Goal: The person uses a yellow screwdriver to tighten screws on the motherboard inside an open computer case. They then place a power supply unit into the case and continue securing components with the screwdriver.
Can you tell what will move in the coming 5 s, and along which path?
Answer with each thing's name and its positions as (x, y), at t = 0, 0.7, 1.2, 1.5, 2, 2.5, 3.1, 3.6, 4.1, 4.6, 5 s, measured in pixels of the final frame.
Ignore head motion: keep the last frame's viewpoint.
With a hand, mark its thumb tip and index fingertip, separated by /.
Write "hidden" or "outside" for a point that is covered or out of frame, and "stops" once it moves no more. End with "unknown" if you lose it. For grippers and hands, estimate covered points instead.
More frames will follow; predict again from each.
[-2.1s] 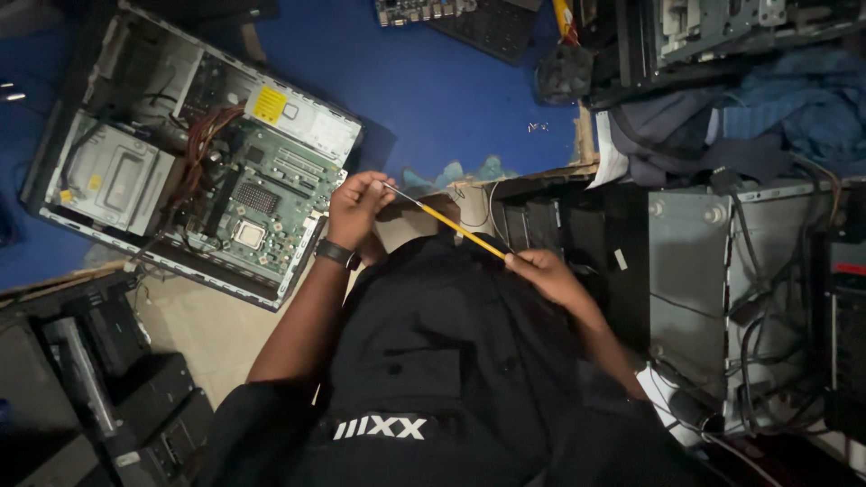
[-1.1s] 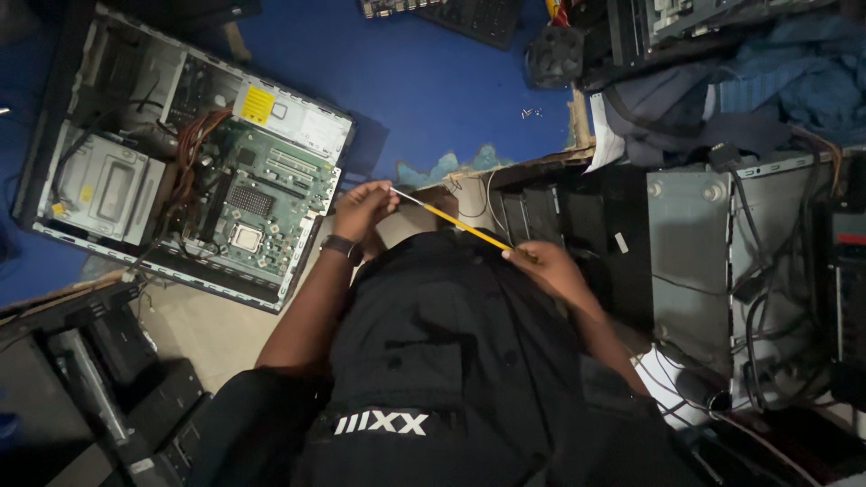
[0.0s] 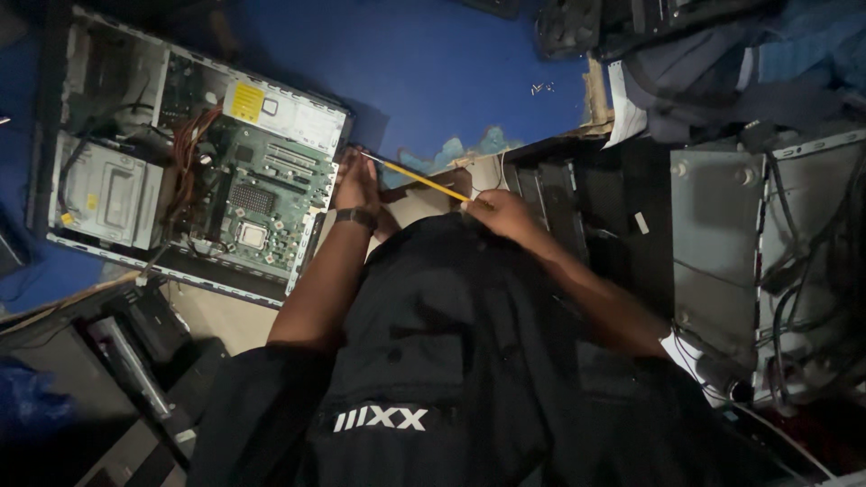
yellow screwdriver: (425, 181) (420, 181) (419, 179) (422, 174) (428, 174) (430, 173) (426, 179) (431, 174) (432, 166) (473, 174) (498, 188)
left hand: (358, 155)/(352, 146) (356, 155)/(352, 151) (356, 156)/(345, 153) (355, 156)/(354, 155) (365, 160)/(366, 150) (367, 159)/(370, 154) (374, 158)/(372, 155) (370, 159)/(363, 148) (358, 153)/(360, 142) (343, 139)/(350, 132) (339, 141)/(345, 134)
right hand: (465, 207)/(479, 213) (461, 197)/(470, 222) (459, 202)/(469, 216) (469, 197)/(478, 188) (477, 199)/(486, 190) (480, 195)/(491, 194) (478, 186)/(488, 211) (475, 201)/(489, 193) (479, 191)/(494, 178) (514, 212)/(525, 208) (540, 227)/(549, 221)

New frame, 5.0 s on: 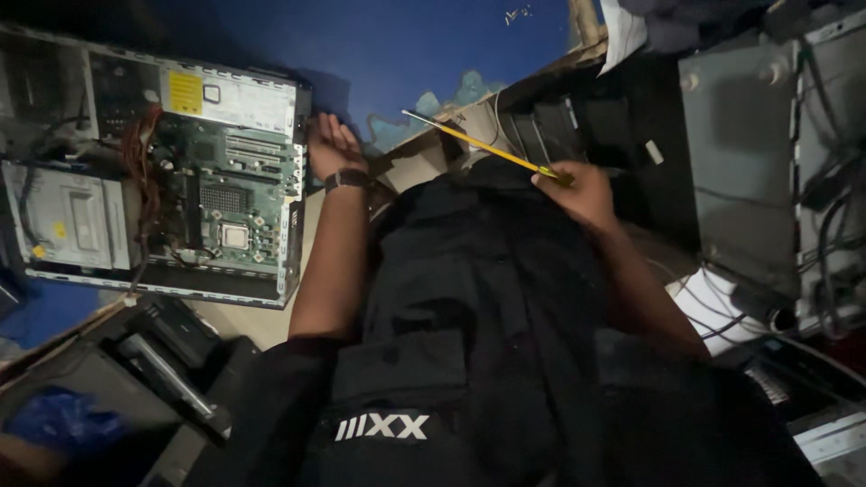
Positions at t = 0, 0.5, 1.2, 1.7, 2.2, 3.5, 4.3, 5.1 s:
yellow screwdriver: (484, 146) (473, 144) (483, 143) (483, 144) (481, 142) (432, 169) (436, 172) (440, 186)
small silver screw: hidden hidden hidden hidden hidden (371, 162) (367, 149) (356, 149)
left hand: (310, 123)/(315, 115) (319, 123)/(326, 119) (322, 134)/(333, 126) (332, 140)/(335, 130) (328, 146)/(332, 139) (365, 165)/(356, 163) (367, 152)/(367, 148) (350, 153)/(351, 145)
right hand: (535, 181)/(544, 173) (527, 171)/(535, 163) (534, 169)/(543, 168) (534, 168)/(542, 163) (533, 166)/(540, 164) (488, 207)/(491, 206) (491, 213)/(495, 212) (496, 219)/(499, 217)

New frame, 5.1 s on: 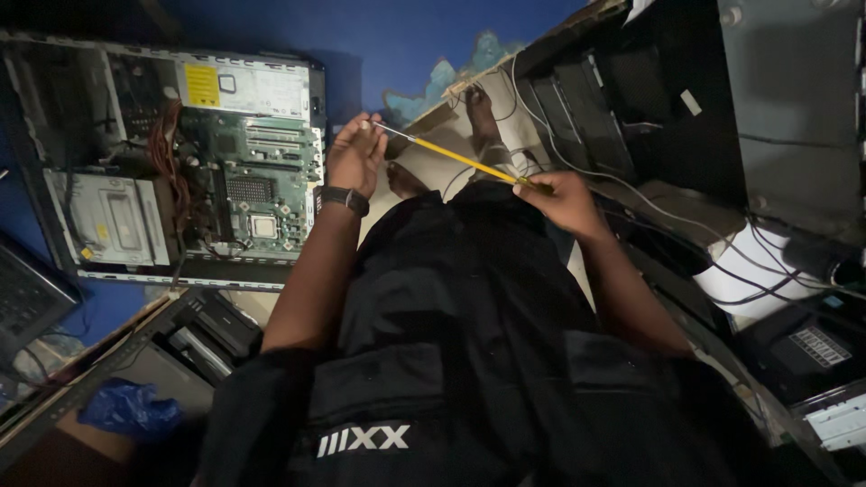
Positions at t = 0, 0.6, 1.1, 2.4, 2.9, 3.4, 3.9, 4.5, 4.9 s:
yellow screwdriver: (459, 158) (458, 156) (450, 152) (421, 139) (421, 137) (417, 129) (410, 131) (416, 131) (417, 134)
small silver screw: (372, 122) (373, 124) (366, 119) (334, 116) (334, 114) hidden hidden hidden hidden
left hand: (366, 126)/(367, 118) (370, 129)/(373, 121) (363, 124)/(365, 115) (344, 129)/(337, 116) (345, 129)/(335, 113) (354, 122)/(352, 109) (353, 116)/(357, 120) (365, 122)/(359, 117) (365, 121)/(356, 117)
right hand: (518, 190)/(521, 188) (524, 187)/(525, 184) (516, 180)/(519, 186) (479, 163)/(485, 168) (476, 162)/(487, 169) (483, 137)/(491, 151) (475, 124)/(483, 151) (476, 138)/(486, 146) (477, 136)/(489, 156)

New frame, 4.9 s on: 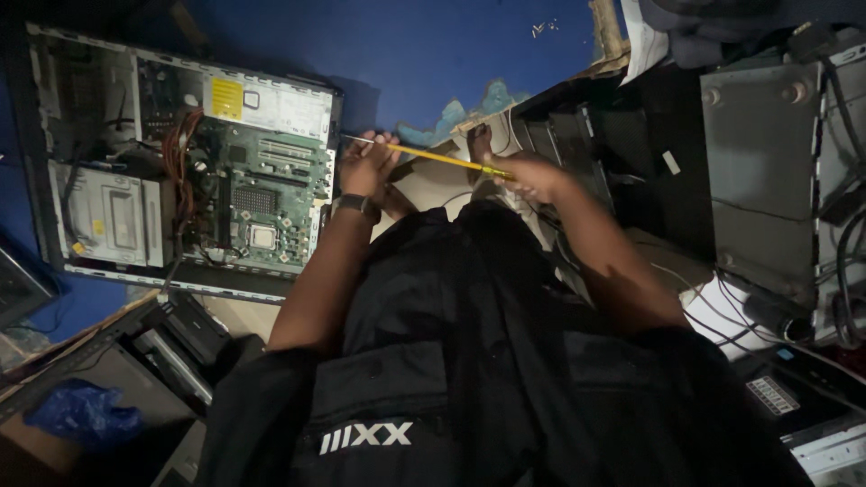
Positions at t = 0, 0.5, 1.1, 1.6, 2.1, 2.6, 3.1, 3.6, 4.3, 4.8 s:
yellow screwdriver: (429, 156) (428, 156) (427, 156) (424, 153) (427, 154) (431, 156) (436, 150) (436, 144) (538, 134) (611, 110)
left hand: (381, 140)/(372, 135) (384, 139)/(374, 130) (385, 138)/(377, 135) (382, 136)/(377, 133) (370, 140)/(372, 128) (379, 137)/(361, 123) (379, 133)/(365, 131) (381, 129)/(368, 131) (477, 73)/(483, 78) outside
right hand: (487, 161)/(496, 181) (478, 169)/(485, 189) (486, 168)/(492, 179) (481, 171)/(489, 176) (488, 157)/(494, 185) (492, 164)/(498, 193) (489, 172)/(502, 165) (495, 153)/(504, 168) (587, 168)/(585, 194) (662, 155)/(652, 181)

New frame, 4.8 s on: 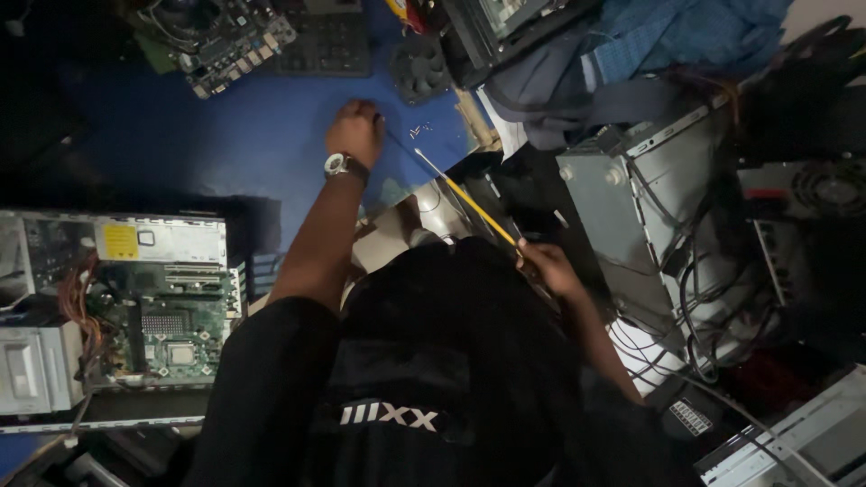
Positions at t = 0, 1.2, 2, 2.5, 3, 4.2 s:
yellow screwdriver: (474, 206) (420, 217) (387, 259) (383, 261) (381, 261) (356, 251)
small silver screw: hidden hidden (303, 238) (303, 241) (300, 240) (285, 233)
left hand: (379, 120)/(372, 112) (356, 247)/(357, 236) (291, 241)/(295, 235) (295, 243)/(298, 235) (296, 244)/(299, 238) (278, 237)/(284, 230)
right hand: (524, 244)/(522, 266) (474, 240)/(481, 264) (449, 271)/(461, 287) (446, 273)/(459, 290) (444, 272)/(461, 290) (412, 270)/(438, 278)

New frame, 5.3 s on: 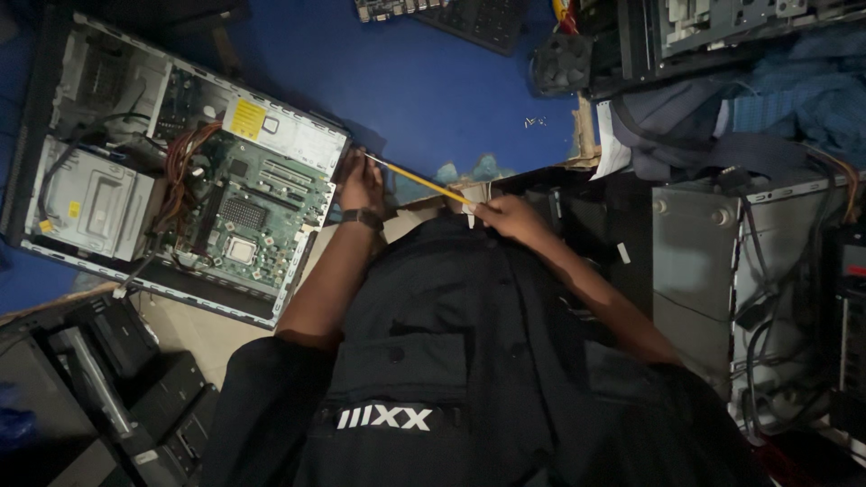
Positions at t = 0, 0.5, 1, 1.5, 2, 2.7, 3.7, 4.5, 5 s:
left hand: (361, 155)/(355, 149) (359, 157)/(354, 156) (376, 159)/(376, 147) (377, 156)/(377, 156) stops
right hand: (473, 209)/(489, 228) (475, 203)/(486, 225) (482, 198)/(478, 222) (479, 192)/(483, 212) (480, 200)/(481, 213) (482, 191)/(486, 213) (483, 191)/(481, 210) (484, 198)/(486, 211) (484, 194)/(489, 216)

